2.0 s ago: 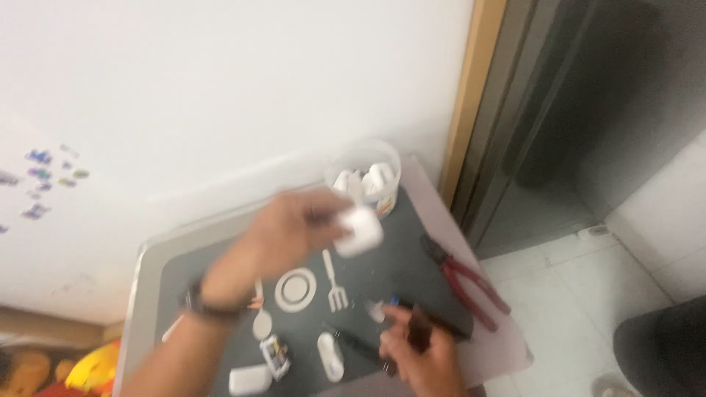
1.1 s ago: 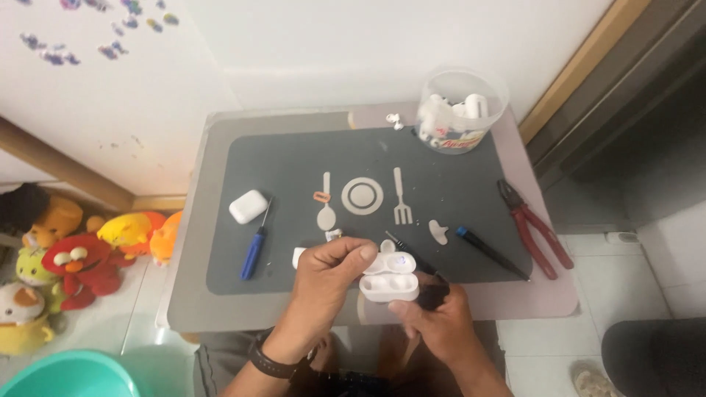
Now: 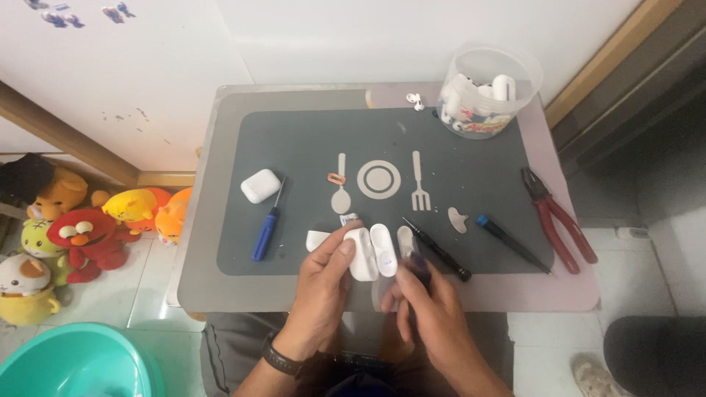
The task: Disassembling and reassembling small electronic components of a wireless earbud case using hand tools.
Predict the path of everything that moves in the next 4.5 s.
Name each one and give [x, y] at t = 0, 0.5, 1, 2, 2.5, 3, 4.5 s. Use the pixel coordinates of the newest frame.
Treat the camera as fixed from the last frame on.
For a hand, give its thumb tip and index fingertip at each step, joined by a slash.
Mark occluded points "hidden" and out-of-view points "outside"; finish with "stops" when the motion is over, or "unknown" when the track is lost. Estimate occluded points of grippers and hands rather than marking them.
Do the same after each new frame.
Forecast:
white earbud case: [371, 253] [368, 258] [374, 261] [371, 243] [362, 235] [376, 230] [376, 205]
black-handled pry knife: [415, 281] [395, 288] [401, 287] [388, 270] [416, 253] [443, 197] [438, 198]
left hand: [349, 244]/[359, 224] [347, 250]/[354, 225] [359, 255]/[360, 231] [367, 243]/[357, 223] [343, 235]/[340, 215] [346, 246]/[345, 227] [338, 241]/[339, 231]
right hand: [401, 268]/[387, 280] [376, 292]/[380, 321] [381, 295]/[398, 333] [377, 269]/[391, 280] [395, 248]/[408, 260] [438, 205]/[444, 184] [394, 213]/[392, 199]

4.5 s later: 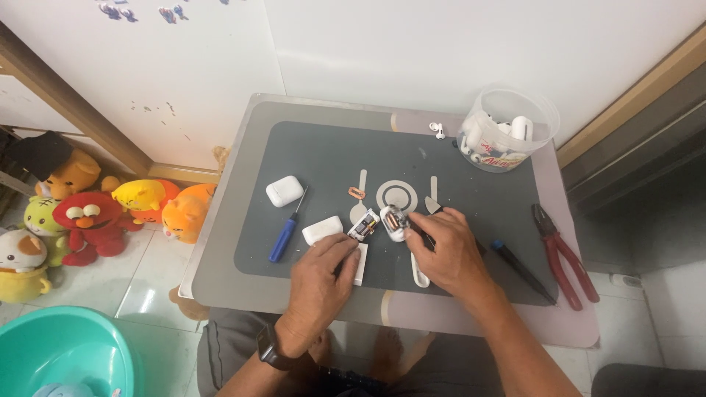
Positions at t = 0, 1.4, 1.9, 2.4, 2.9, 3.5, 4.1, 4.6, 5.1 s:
white earbud case: [394, 223] [365, 266] [370, 268] [375, 268] [375, 273] [386, 269] [405, 284] [402, 279] [389, 274]
left hand: [356, 252]/[357, 242] [356, 255]/[354, 237] [374, 275]/[366, 237] [366, 261]/[373, 230] [368, 266]/[380, 234] [380, 272]/[375, 241] [392, 291]/[409, 253] [390, 289]/[409, 250] [385, 289]/[375, 246]
right hand: [410, 232]/[409, 219] [386, 282]/[380, 277] [394, 285]/[401, 266] [385, 283]/[380, 267] [380, 289]/[374, 275] [378, 300]/[405, 256] [412, 292]/[408, 258] [400, 300]/[402, 254] [405, 288]/[407, 268]

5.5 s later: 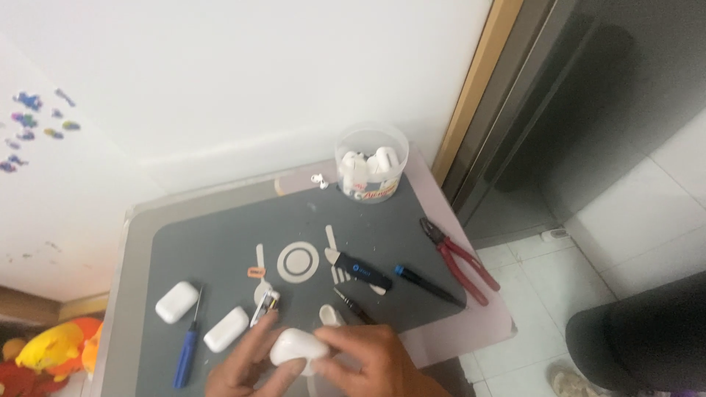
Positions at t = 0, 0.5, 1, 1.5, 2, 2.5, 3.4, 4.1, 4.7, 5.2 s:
white earbud case: [298, 348] [357, 147] hidden hidden hidden hidden hidden hidden hidden hidden
white earbud case with green circuit board: hidden hidden hidden [369, 216] [306, 324] [278, 353] [267, 354] [268, 347] [270, 345] [278, 345]
black-handled pry knife: [359, 269] [359, 269] [359, 269] [359, 269] [359, 269] [359, 269] [352, 264] [300, 357] [299, 365] [289, 366]
black precision screwdriver: [355, 309] [350, 296] [347, 313] [339, 333] stops
left hand: [302, 362]/[275, 315] [357, 154]/[357, 120] [359, 155]/[360, 167] [360, 213]/[362, 192] [286, 305]/[286, 290] [264, 369]/[266, 315] [242, 337]/[264, 320] [236, 343]/[259, 318] [242, 344]/[258, 320] [265, 348]/[265, 324]
right hand: [314, 360]/[321, 354] [362, 306]/[357, 303] [357, 309]/[357, 314] [394, 275]/[389, 253] [315, 349]/[307, 327] [290, 372]/[265, 369] [362, 278]/[360, 250] [310, 369]/[305, 343] [304, 365]/[300, 351] [299, 366]/[293, 354]

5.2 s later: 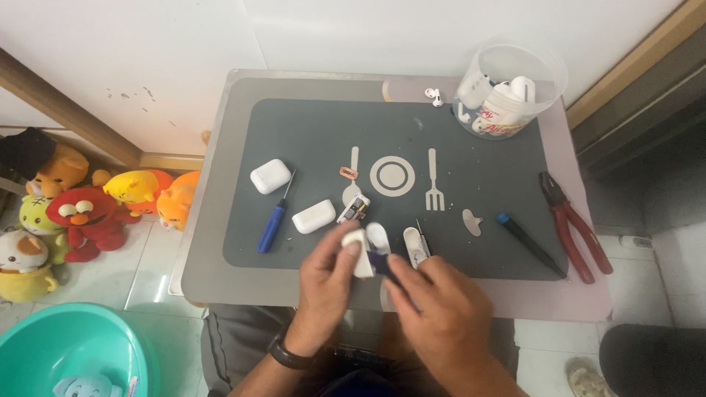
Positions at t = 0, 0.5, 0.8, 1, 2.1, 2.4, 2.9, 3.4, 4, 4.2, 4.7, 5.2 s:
white earbud case with green circuit board: [366, 248] [389, 259] [381, 252] [385, 253] [485, 223] [478, 223] stops
black-handled pry knife: [388, 270] [412, 281] [400, 281] [406, 281] [491, 264] [489, 263] [491, 266] stops
case inner assembly with battery: [354, 210] [354, 210] [354, 210] [354, 210] [365, 204] [354, 193] [361, 192] [368, 193] [378, 197] [379, 189] [395, 204] [372, 201]
left hand: [355, 246]/[356, 225] [393, 271]/[391, 244] [385, 257]/[384, 236] [391, 264]/[388, 242] [362, 216]/[370, 204] [338, 194]/[346, 183] [342, 188]/[359, 182] [350, 188]/[369, 190] [362, 192]/[382, 191] [372, 213]/[367, 187] [381, 224]/[378, 198] [366, 212]/[374, 191]
right hand: [391, 274]/[391, 261] [405, 293]/[418, 299] [396, 292]/[401, 291] [400, 293]/[400, 275] [490, 246]/[477, 255] [485, 248]/[470, 259] [485, 249]/[472, 261] [485, 248]/[471, 257] [486, 249]/[471, 251] [486, 248]/[473, 264] [485, 250]/[470, 248] [482, 250]/[470, 256]

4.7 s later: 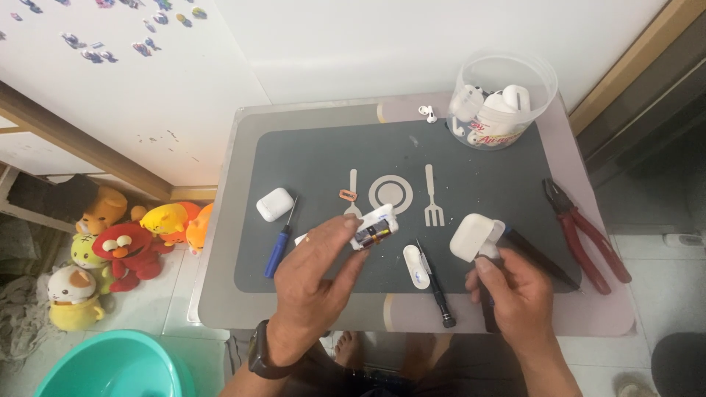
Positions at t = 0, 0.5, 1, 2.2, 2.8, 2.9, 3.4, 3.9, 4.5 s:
white earbud case with green circuit board: [474, 237] [472, 238] [391, 266] [373, 261] [375, 255] [375, 255] [390, 248] [400, 245] [401, 251]
black-handled pry knife: [487, 282] [484, 283] [404, 294] hidden [409, 283] [426, 286] [464, 237] stops
case inner assembly with battery: [374, 227] [365, 222] [352, 219] stops
left hand: [363, 247]/[354, 224] [360, 233]/[364, 212] [389, 245]/[404, 251] [360, 232]/[357, 258] [338, 227]/[328, 264] [338, 238]/[322, 273] [383, 275]/[393, 230] [382, 253]/[410, 237] [373, 241]/[413, 261]
right hand: [481, 264]/[468, 262] [477, 264]/[467, 271] [399, 303]/[402, 301] [390, 298]/[384, 300] [396, 287]/[398, 274] [411, 293]/[418, 264] [465, 254]/[466, 215] [461, 266]/[467, 242] [411, 280]/[427, 242]

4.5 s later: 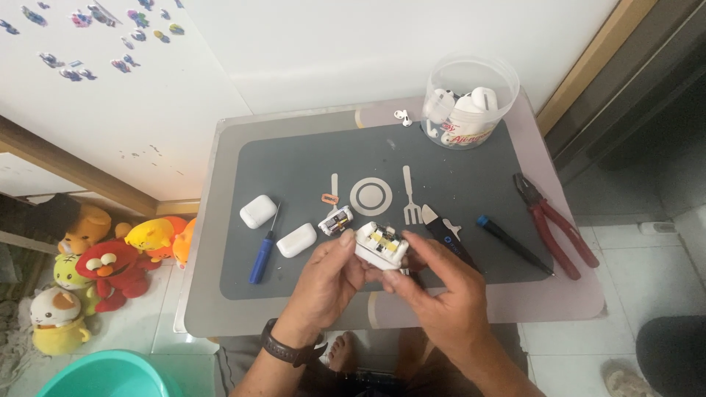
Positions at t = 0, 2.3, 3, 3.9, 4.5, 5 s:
white earbud case with green circuit board: [381, 246] [379, 241] [477, 221] [467, 225] [441, 234] [448, 233]
small copper-colored component: [329, 198] [329, 198] [329, 198] [331, 183] [446, 248] [451, 247]
left hand: [353, 236]/[392, 254] [374, 236]/[375, 212] [300, 200]/[304, 192] [325, 190]/[330, 185] [427, 252]/[420, 272] [436, 255]/[411, 261]
right hand: [392, 273]/[405, 235] [405, 285]/[424, 254] [507, 221]/[475, 211] [492, 230]/[468, 232] [460, 242]/[438, 228] [457, 247]/[441, 230]

